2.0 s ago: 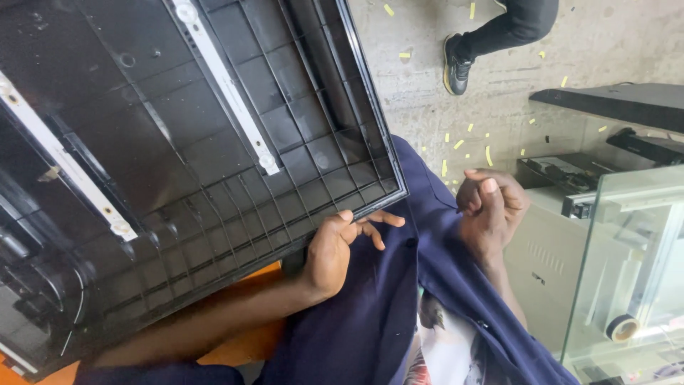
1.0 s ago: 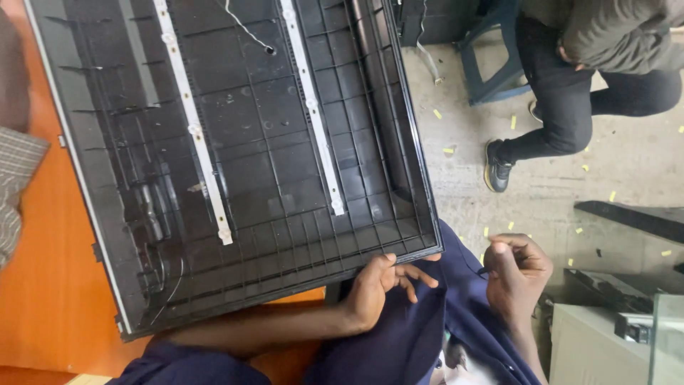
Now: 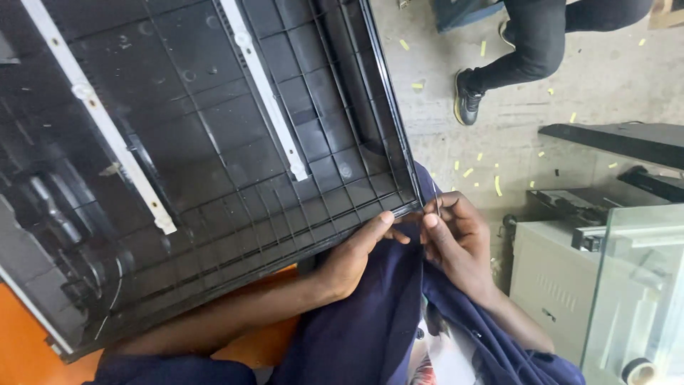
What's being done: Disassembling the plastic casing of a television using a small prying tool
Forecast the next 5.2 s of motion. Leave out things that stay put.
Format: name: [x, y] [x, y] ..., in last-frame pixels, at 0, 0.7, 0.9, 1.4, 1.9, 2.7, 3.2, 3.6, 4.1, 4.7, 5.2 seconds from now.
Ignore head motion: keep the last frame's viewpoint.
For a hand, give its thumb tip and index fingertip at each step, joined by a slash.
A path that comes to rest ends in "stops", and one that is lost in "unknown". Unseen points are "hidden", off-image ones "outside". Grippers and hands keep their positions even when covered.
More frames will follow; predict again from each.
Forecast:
thin metal prying tool: [439, 214] [433, 224] [433, 226] [428, 225] [426, 221] [431, 220] [429, 217] [430, 216] [433, 205] [428, 196] [423, 189]
left hand: [393, 209]/[417, 216] [387, 212]/[415, 210] [389, 211]/[416, 211] [385, 208]/[409, 207] [388, 206]/[410, 205] [385, 210]/[410, 210] [385, 213]/[407, 211] [387, 212]/[407, 208] [387, 216]/[408, 211] [388, 213]/[411, 213] [384, 213]/[400, 212]
right hand: [430, 215]/[426, 210] [418, 215]/[424, 184] [419, 216]/[424, 184] [416, 212]/[421, 185] [416, 209]/[423, 185] [419, 202]/[419, 179] [420, 202]/[422, 181] [416, 206]/[425, 183] [419, 199]/[423, 176] [402, 182]/[410, 173] [408, 174]/[409, 182]

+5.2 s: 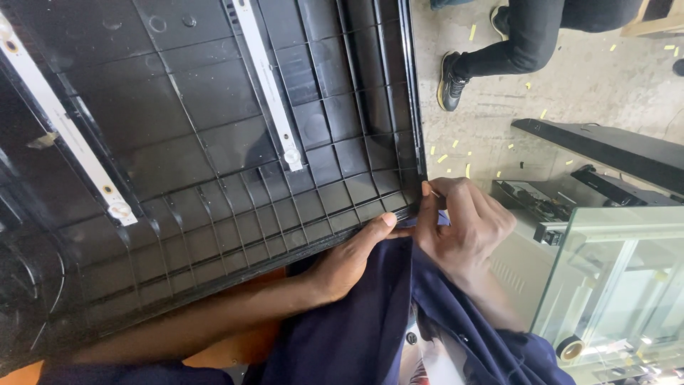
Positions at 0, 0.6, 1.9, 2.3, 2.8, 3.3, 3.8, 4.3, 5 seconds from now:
thin metal prying tool: [444, 200] [492, 205] hidden [493, 173] [456, 219] [450, 212] [462, 193] [463, 192] [461, 200]
left hand: [393, 219]/[404, 216] [391, 219]/[408, 219] [389, 218]/[425, 226] [411, 243]/[426, 233] [380, 220]/[421, 238] [373, 217]/[414, 228] [373, 221]/[414, 233] [374, 222]/[415, 227] [374, 219]/[417, 232]
right hand: [428, 182]/[427, 191] [481, 180]/[473, 182] [516, 157]/[493, 164] [478, 183]/[495, 169] [433, 215]/[425, 211] [407, 218]/[415, 220] [414, 204]/[410, 211] [416, 204]/[408, 207] [410, 211]/[415, 218]

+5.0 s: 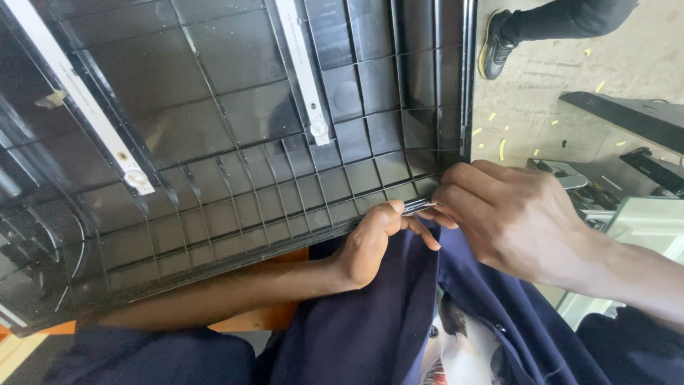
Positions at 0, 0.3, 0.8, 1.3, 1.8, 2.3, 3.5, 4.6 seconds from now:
thin metal prying tool: [504, 192] [501, 202] [493, 210] [493, 210] [498, 214] [495, 202] [513, 211] [536, 195]
left hand: [399, 204]/[447, 222] [400, 204]/[448, 220] [400, 205]/[441, 218] [398, 206]/[444, 220] [399, 206]/[437, 228] [397, 205]/[431, 227] [401, 203]/[447, 225] [397, 204]/[444, 212]
right hand: [443, 200]/[446, 208] [442, 206]/[444, 205] [445, 207]/[443, 206] [455, 205]/[449, 205] [440, 218]/[445, 211] [425, 210]/[426, 210] [478, 219]/[482, 231] [463, 195]/[479, 202]

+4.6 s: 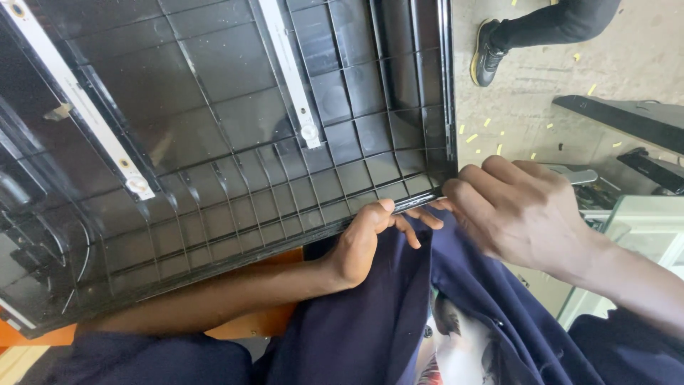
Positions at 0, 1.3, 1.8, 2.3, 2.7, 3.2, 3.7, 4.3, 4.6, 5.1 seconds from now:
thin metal prying tool: [518, 187] [499, 174] [492, 179] [502, 178] [495, 172] [493, 175] [490, 177] [485, 180] [482, 181] [498, 179]
left hand: [388, 203]/[435, 210] [390, 207]/[407, 232] [390, 202]/[429, 219] [388, 200]/[437, 209] [390, 202]/[433, 208] [388, 203]/[400, 231] [386, 203]/[401, 226] [387, 202]/[429, 221] [392, 201]/[434, 204] [387, 200]/[431, 211]
right hand: [449, 191]/[465, 197] [439, 181]/[456, 194] [442, 185]/[450, 192] [454, 187]/[457, 195] [431, 190]/[451, 195] [425, 197]/[454, 195] [445, 182]/[458, 199] [437, 199]/[442, 187] [439, 195]/[445, 194] [456, 186]/[455, 200]

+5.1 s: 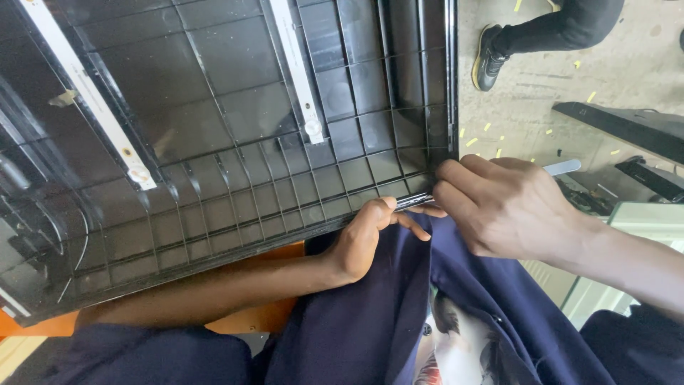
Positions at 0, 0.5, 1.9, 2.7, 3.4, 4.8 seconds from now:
thin metal prying tool: [502, 184] [499, 182] [496, 189] [482, 199] [548, 183] [471, 191]
left hand: [391, 202]/[434, 214] [391, 200]/[431, 210] [392, 198]/[429, 212] [390, 198]/[423, 211] [392, 198]/[395, 229] [389, 205]/[428, 219]
right hand: [461, 189]/[459, 203] [426, 200]/[448, 201] [428, 198]/[444, 205] [429, 212]/[426, 197] [494, 168]/[518, 188] [418, 204]/[419, 210]

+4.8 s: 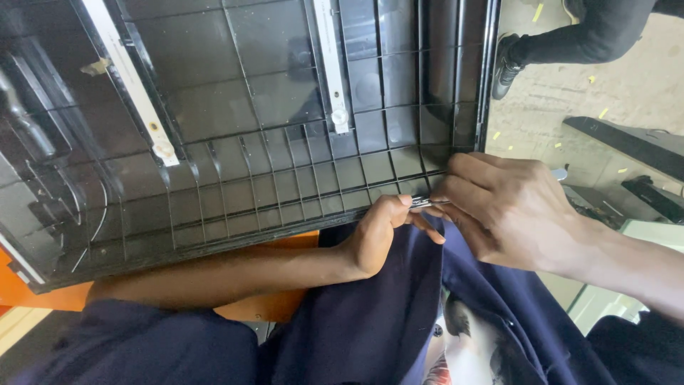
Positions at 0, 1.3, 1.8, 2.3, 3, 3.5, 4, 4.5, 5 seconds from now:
thin metal prying tool: [496, 188] [493, 196] [492, 195] [494, 194] [490, 199] [488, 196] [478, 205] [466, 205] [461, 208]
left hand: [406, 200]/[444, 217] [403, 181]/[450, 210] [404, 179]/[450, 209] [406, 181]/[451, 209] [407, 178]/[445, 208] [403, 177]/[448, 211] [403, 175]/[437, 208] [402, 182]/[412, 207] [399, 180]/[405, 210]
right hand: [440, 198]/[440, 205] [453, 194]/[446, 200] [465, 194]/[457, 203] [459, 196]/[446, 203] [443, 203]/[443, 208] [459, 196]/[441, 202] [429, 209]/[423, 198] [417, 210]/[422, 211] [418, 192]/[427, 211]

